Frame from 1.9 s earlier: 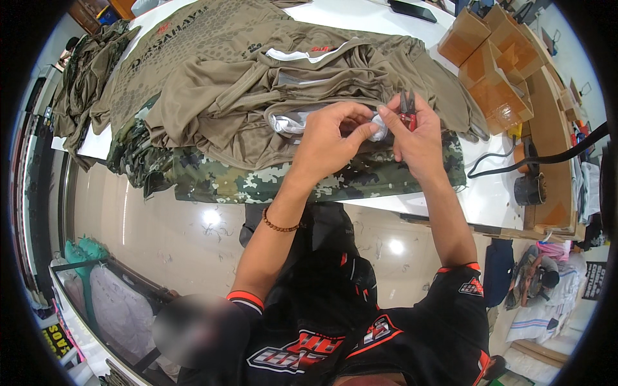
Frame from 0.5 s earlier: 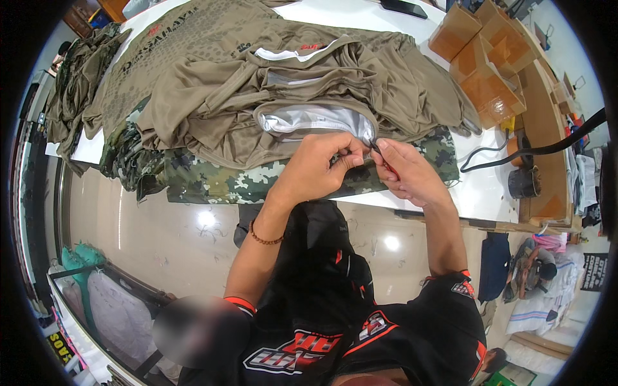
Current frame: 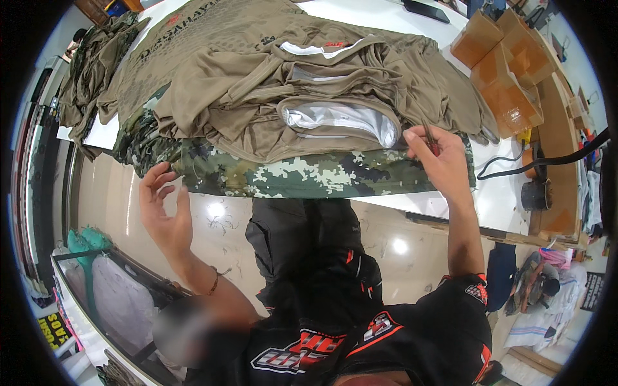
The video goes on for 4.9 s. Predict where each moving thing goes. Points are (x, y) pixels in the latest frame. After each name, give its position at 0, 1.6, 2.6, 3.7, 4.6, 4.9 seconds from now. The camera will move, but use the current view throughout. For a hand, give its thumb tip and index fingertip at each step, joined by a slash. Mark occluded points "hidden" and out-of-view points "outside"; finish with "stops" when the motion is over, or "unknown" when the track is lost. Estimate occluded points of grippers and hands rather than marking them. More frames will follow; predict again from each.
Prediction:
red-handled thread snips: (431, 141) (425, 103) (409, 92) (408, 129) (388, 118) (399, 108)
khaki camo-hem T-shirt: (333, 124) (335, 86) (345, 74) (334, 83) stops
left hand: (178, 180)/(166, 167) (296, 127)/(299, 107) (389, 142)/(386, 137) (381, 128)/(375, 125) (264, 119)/(256, 103) (302, 141)/(298, 130)
right hand: (406, 135)/(407, 139) (407, 102)/(397, 92) (394, 91)/(391, 79) (402, 137)/(409, 132) (375, 125)/(374, 109) (391, 112)/(389, 93)

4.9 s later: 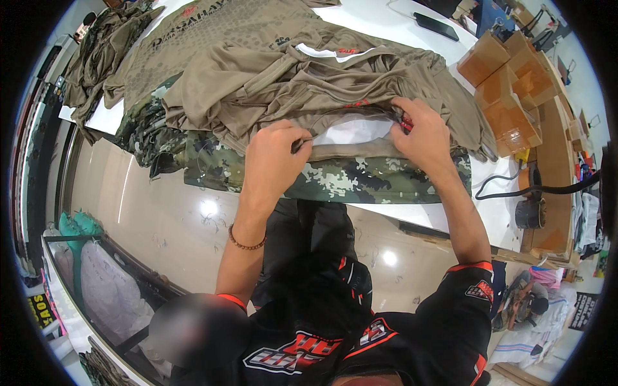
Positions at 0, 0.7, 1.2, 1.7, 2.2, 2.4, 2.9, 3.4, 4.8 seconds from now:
red-handled thread snips: (404, 122) (413, 113) (417, 106) (418, 127) (418, 134) (414, 138) (368, 145) (336, 144) (360, 119)
khaki camo-hem T-shirt: (350, 130) (352, 129) (345, 108) (350, 129) (344, 128) (340, 137) (327, 140) stops
left hand: (308, 145)/(305, 134) (297, 126)/(291, 122) (297, 82)/(290, 82) (297, 117)/(292, 121) (276, 109)/(276, 110) (283, 126)/(285, 123) (298, 154)/(287, 135) (310, 146)/(299, 129) (168, 158)/(164, 153)
right hand: (395, 125)/(396, 106) (407, 116)/(404, 111) (394, 106)/(402, 112) (409, 138)/(411, 126) (409, 147)/(414, 136) (401, 148)/(410, 136) (357, 151)/(357, 138) (333, 156)/(336, 138) (348, 121)/(351, 115)

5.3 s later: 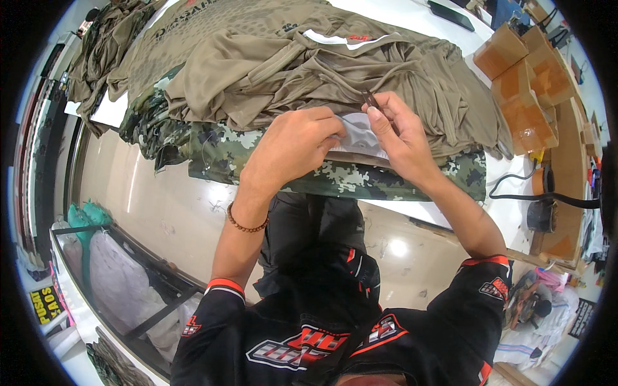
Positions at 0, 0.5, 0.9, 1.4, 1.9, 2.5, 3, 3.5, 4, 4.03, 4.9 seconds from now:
red-handled thread snips: (377, 108) (369, 134) (350, 147) (372, 133) (428, 132) (443, 129) (447, 132) (447, 140) (444, 150) (444, 150) (422, 172)
khaki camo-hem T-shirt: (355, 133) (348, 135) (350, 131) (339, 133) (356, 136) (363, 130) (370, 131) (353, 129) stops
left hand: (334, 141)/(340, 132) (323, 140)/(327, 138) (323, 134)/(324, 131) (282, 124)/(281, 126) (313, 162)/(309, 149) (396, 179)/(398, 163) (395, 171)/(400, 161) (412, 142)/(410, 132) (401, 128)/(402, 139) (399, 128)/(401, 139) (393, 136)/(397, 145)
right hand: (368, 111)/(367, 115) (360, 144)/(365, 137) (353, 157)/(361, 148) (362, 142)/(373, 134) (400, 134)/(423, 135) (421, 133)/(423, 133) (437, 135)/(433, 124) (429, 139)/(429, 125) (429, 142)/(427, 140) (429, 142)/(427, 140) (427, 155)/(410, 168)

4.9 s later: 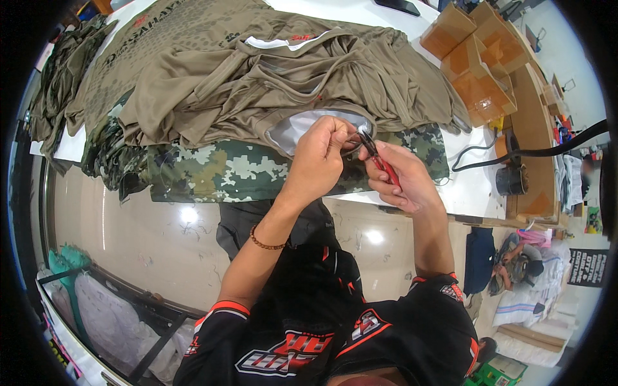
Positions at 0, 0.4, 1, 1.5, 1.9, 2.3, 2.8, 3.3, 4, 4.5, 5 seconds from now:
red-handled thread snips: (379, 159) (387, 160) (393, 118) (390, 127) (392, 113) (404, 82) (403, 78) (391, 136) (400, 97) (414, 122) (390, 75)
khaki camo-hem T-shirt: (301, 89) (301, 89) (301, 89) (301, 89) (301, 89) (301, 89) (301, 89) (301, 89) (302, 94) (310, 120) (311, 147)
khaki camo-hem T-shirt: (301, 129) (300, 129) (317, 131) (322, 128) (318, 129) (317, 111) (312, 96) (308, 130) (315, 157) stops
left hand: (343, 128)/(349, 136) (340, 130)/(342, 139) (286, 150)/(278, 138) (329, 163)/(323, 164) (165, 156)/(151, 149) (262, 113)/(257, 107) (249, 86)/(240, 87) (250, 142)/(241, 124) (255, 128)/(255, 101) (217, 137)/(227, 127) (262, 77)/(244, 66)
right hand: (381, 141)/(365, 158) (387, 133)/(377, 147) (366, 124)/(378, 127) (373, 123)/(377, 135) (377, 112)/(380, 128) (390, 85)/(393, 92) (390, 83)/(393, 93) (373, 136)/(378, 137) (379, 99)/(386, 89) (399, 125)/(393, 119) (376, 76)/(383, 62)

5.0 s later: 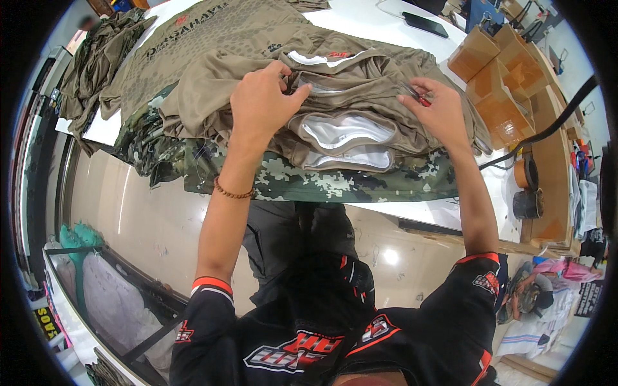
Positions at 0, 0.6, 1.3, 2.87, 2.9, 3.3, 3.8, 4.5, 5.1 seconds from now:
red-handled thread snips: (419, 96) (441, 118) (422, 90) (433, 83) (426, 77) (416, 66) (458, 118) (430, 124) (503, 159)
khaki camo-hem T-shirt: (333, 89) (336, 128) (340, 142) (340, 142) (340, 142) (340, 142) (340, 142) hidden hidden
khaki camo-hem T-shirt: (326, 60) (326, 60) (334, 69) (337, 122) (337, 122) (337, 122) (337, 122) hidden hidden
khaki camo-hem T-shirt with round logo: hidden hidden hidden (340, 65) (340, 65) (338, 59) (318, 88) (312, 88) (312, 88)
left hand: (302, 88)/(285, 76) (283, 123)/(285, 108) (290, 69)/(293, 49) (288, 94)/(283, 69) (289, 81)/(282, 57) (287, 47)/(279, 42) (199, 142)/(197, 120) (169, 159)/(162, 141) (196, 161)/(194, 157)
right hand: (407, 96)/(414, 83) (419, 117)/(421, 115) (412, 89)/(411, 80) (407, 77)/(409, 75) (403, 70)/(408, 68) (399, 64)/(403, 61) (438, 126)/(438, 116) (413, 129)/(405, 112) (493, 156)/(492, 148)

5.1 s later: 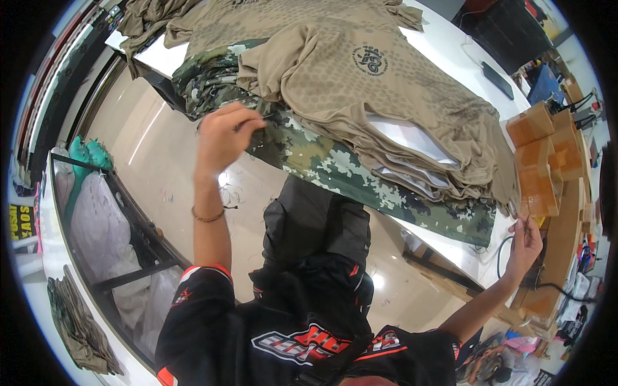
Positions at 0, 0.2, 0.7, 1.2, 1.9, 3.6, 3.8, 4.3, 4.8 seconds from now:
red-handled thread snips: (526, 227) (517, 243) (516, 248) (506, 247) hidden (504, 240) stops
khaki camo-hem T-shirt with round logo: (386, 96) (386, 96) (386, 96) (386, 96) (394, 105) (453, 17) (405, 85) (395, 143) (399, 141)
left hand: (259, 122)/(259, 117) (157, 150)/(152, 138) (248, 97)/(252, 85) (163, 142)/(155, 134) (298, 110)/(330, 93) unknown
right hand: (519, 221)/(520, 214) (512, 233)/(513, 228) (512, 239)/(511, 234) (505, 239)/(507, 238) (499, 189)/(510, 171) unknown

